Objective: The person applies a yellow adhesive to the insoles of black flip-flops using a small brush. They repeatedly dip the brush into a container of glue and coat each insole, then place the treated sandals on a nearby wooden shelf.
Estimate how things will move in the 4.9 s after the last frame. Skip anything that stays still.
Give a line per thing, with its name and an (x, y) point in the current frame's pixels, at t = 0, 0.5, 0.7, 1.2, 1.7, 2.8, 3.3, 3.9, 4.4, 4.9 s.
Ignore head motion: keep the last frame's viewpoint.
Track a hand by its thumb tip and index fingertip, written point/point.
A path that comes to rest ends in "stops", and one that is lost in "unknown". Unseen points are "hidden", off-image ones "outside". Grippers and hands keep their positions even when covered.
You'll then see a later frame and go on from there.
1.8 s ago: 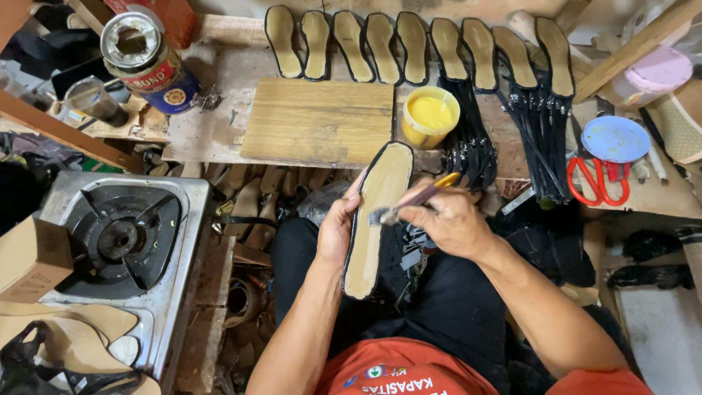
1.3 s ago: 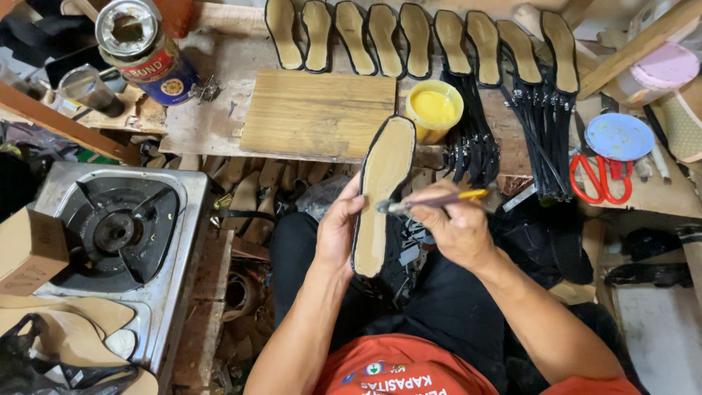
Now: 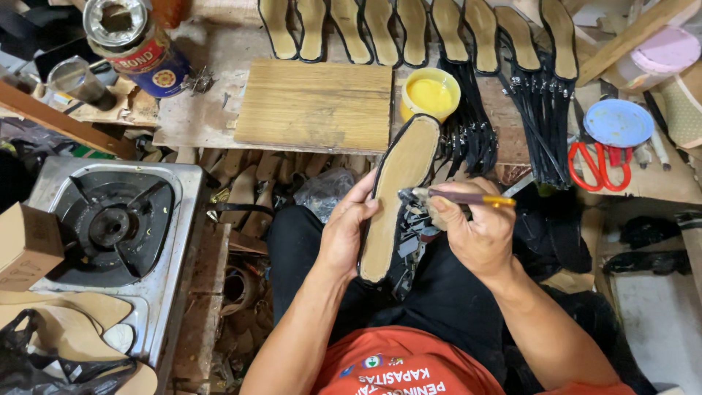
tan insole with black edging: (395, 197) (392, 203) (381, 202) (390, 219) (412, 229) (237, 6) (246, 14) stops
small brush with purple and yellow handle: (455, 197) (505, 178) (444, 220) (482, 193) (478, 180) (508, 261) (481, 208) (441, 83) (462, 77) (447, 83)
left hand: (375, 206)/(388, 168) (373, 210)/(385, 173) (362, 209)/(372, 174) (369, 231)/(382, 198) (382, 240)/(394, 217) (231, 30)/(216, 20) (285, 79)/(267, 54) (287, 87)/(282, 76) (276, 71)/(272, 83) (267, 67)/(264, 66)
right hand: (432, 196)/(440, 190) (469, 178)/(473, 168) (427, 221)/(429, 211) (453, 192)/(457, 181) (456, 197)/(476, 150) (501, 260)/(514, 233) (484, 217)/(484, 190) (442, 99)/(442, 82) (460, 85)/(464, 70) (447, 89)/(447, 80)

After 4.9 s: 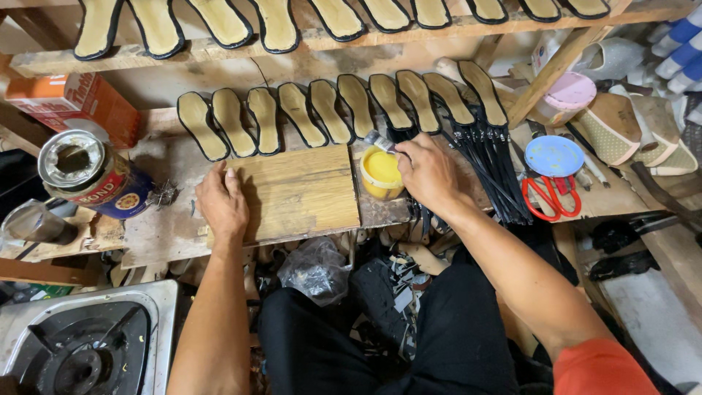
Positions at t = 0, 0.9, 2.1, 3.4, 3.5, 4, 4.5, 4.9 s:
left hand: (230, 169)/(226, 167) (368, 327)/(398, 267) (374, 285)/(362, 230) (438, 359)/(418, 262) (407, 332)/(392, 250) (360, 306)/(358, 245) (376, 284)/(374, 227) (248, 233)/(283, 175)
right hand: (401, 157)/(398, 149) (391, 320)/(373, 269) (384, 378)/(388, 293) (472, 353)/(433, 241) (454, 360)/(403, 252) (394, 359)/(365, 258) (402, 269)/(384, 202) (406, 289)/(385, 233)

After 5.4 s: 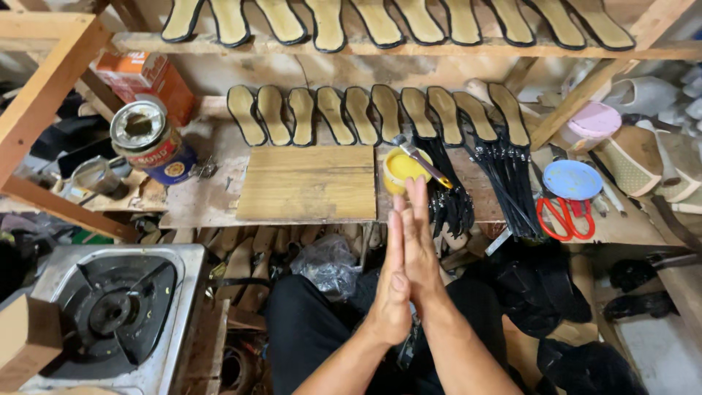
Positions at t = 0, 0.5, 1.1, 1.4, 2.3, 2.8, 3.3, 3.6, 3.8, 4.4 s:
small brush with purple and yellow handle: (422, 162) (422, 162) (426, 163) (430, 163) (441, 158) (415, 164) (324, 217) (284, 250) hidden hidden
left hand: (398, 273)/(392, 203) (332, 142)/(317, 122) (356, 171)/(337, 152) (355, 172)/(337, 153) (353, 173)/(336, 154) (348, 173)/(339, 163) (341, 239)/(347, 225) (304, 263)/(312, 259) (279, 329)/(278, 326) (241, 368)/(250, 374)
right hand: (396, 229)/(414, 182) (425, 231)/(421, 203) (440, 181)/(440, 169) (451, 179)/(448, 172) (457, 175)/(457, 165) (437, 187)/(436, 175) (350, 237)/(349, 224) (314, 256)/(310, 246) (327, 204)/(327, 197) (328, 207)/(328, 198)

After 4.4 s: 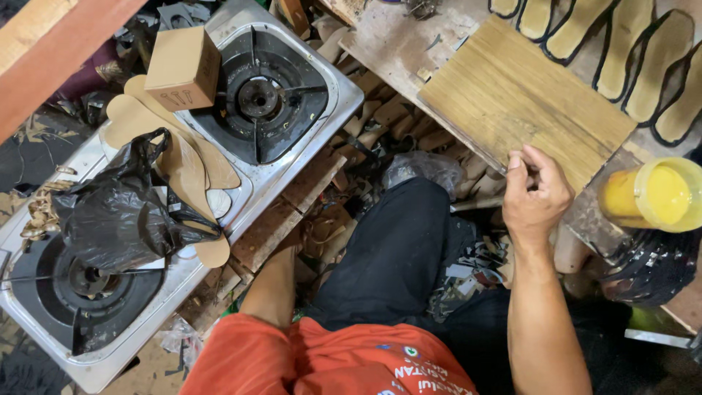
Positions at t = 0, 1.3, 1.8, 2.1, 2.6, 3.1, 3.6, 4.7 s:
left hand: (310, 209)/(312, 218) outside outside unknown
right hand: (516, 157)/(527, 147) (546, 165)/(554, 153) (550, 164)/(559, 152) (550, 164)/(558, 150) (560, 165)/(542, 155) (595, 206)/(596, 191) outside outside

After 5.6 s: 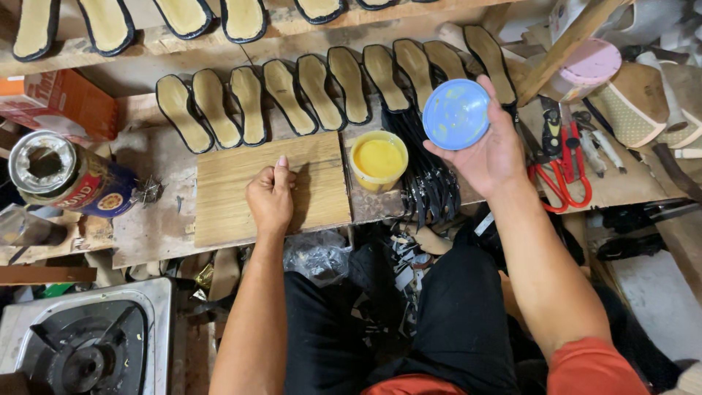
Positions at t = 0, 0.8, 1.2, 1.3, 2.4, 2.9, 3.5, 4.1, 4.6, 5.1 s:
round blue plastic lid: (456, 114) (379, 151) (376, 154) (377, 154) (334, 149) (320, 164) (317, 161) (319, 159) (319, 153) (321, 151)
plastic tub of yellow glue: (377, 161) (377, 161) (372, 168) (373, 168) (334, 163) (321, 176) (318, 171) (319, 171) (320, 167) (324, 163)
left hand: (283, 160)/(292, 180) (285, 159)/(290, 181) (285, 159)/(290, 181) (285, 159)/(290, 181) (346, 200)/(298, 140) (338, 199)/(306, 156) (331, 195)/(301, 159) (331, 196)/(298, 157) (334, 191)/(302, 153) (281, 163)/(285, 154)
right hand: (497, 101)/(480, 78) (381, 184)/(364, 147) (371, 186)/(360, 154) (371, 186)/(361, 153) (317, 182)/(326, 125) (319, 196)/(301, 163) (310, 195)/(311, 155) (311, 189)/(316, 153) (306, 184)/(318, 144) (439, 139)/(444, 119)

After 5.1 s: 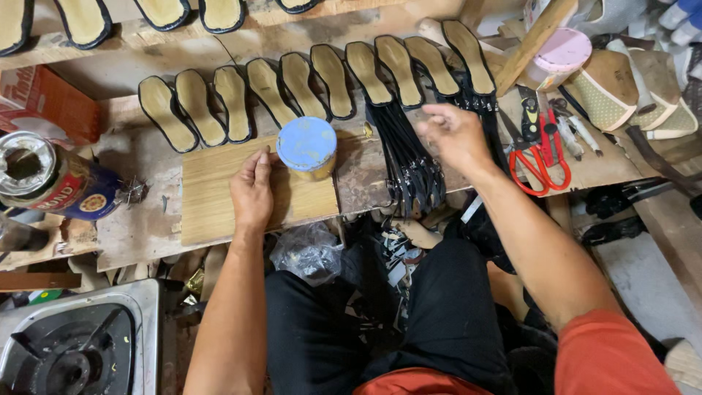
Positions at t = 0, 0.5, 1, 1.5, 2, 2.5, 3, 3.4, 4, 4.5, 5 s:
left hand: (267, 159)/(270, 150) (262, 151)/(278, 172) (263, 153)/(279, 172) (243, 145)/(266, 147) (398, 188)/(390, 112) (427, 199)/(408, 132) (411, 174)/(407, 130) (395, 148)/(386, 120) (357, 125)/(378, 145) (262, 176)/(248, 165) (261, 178)/(247, 166)
right hand: (422, 129)/(426, 110) (409, 132)/(415, 121) (406, 140)/(414, 122) (516, 103)/(468, 90) (416, 172)/(366, 103) (462, 92)/(385, 70) (477, 83)/(386, 67) (433, 135)/(361, 99) (387, 192)/(360, 110) (366, 146)/(367, 128) (355, 151)/(349, 143)

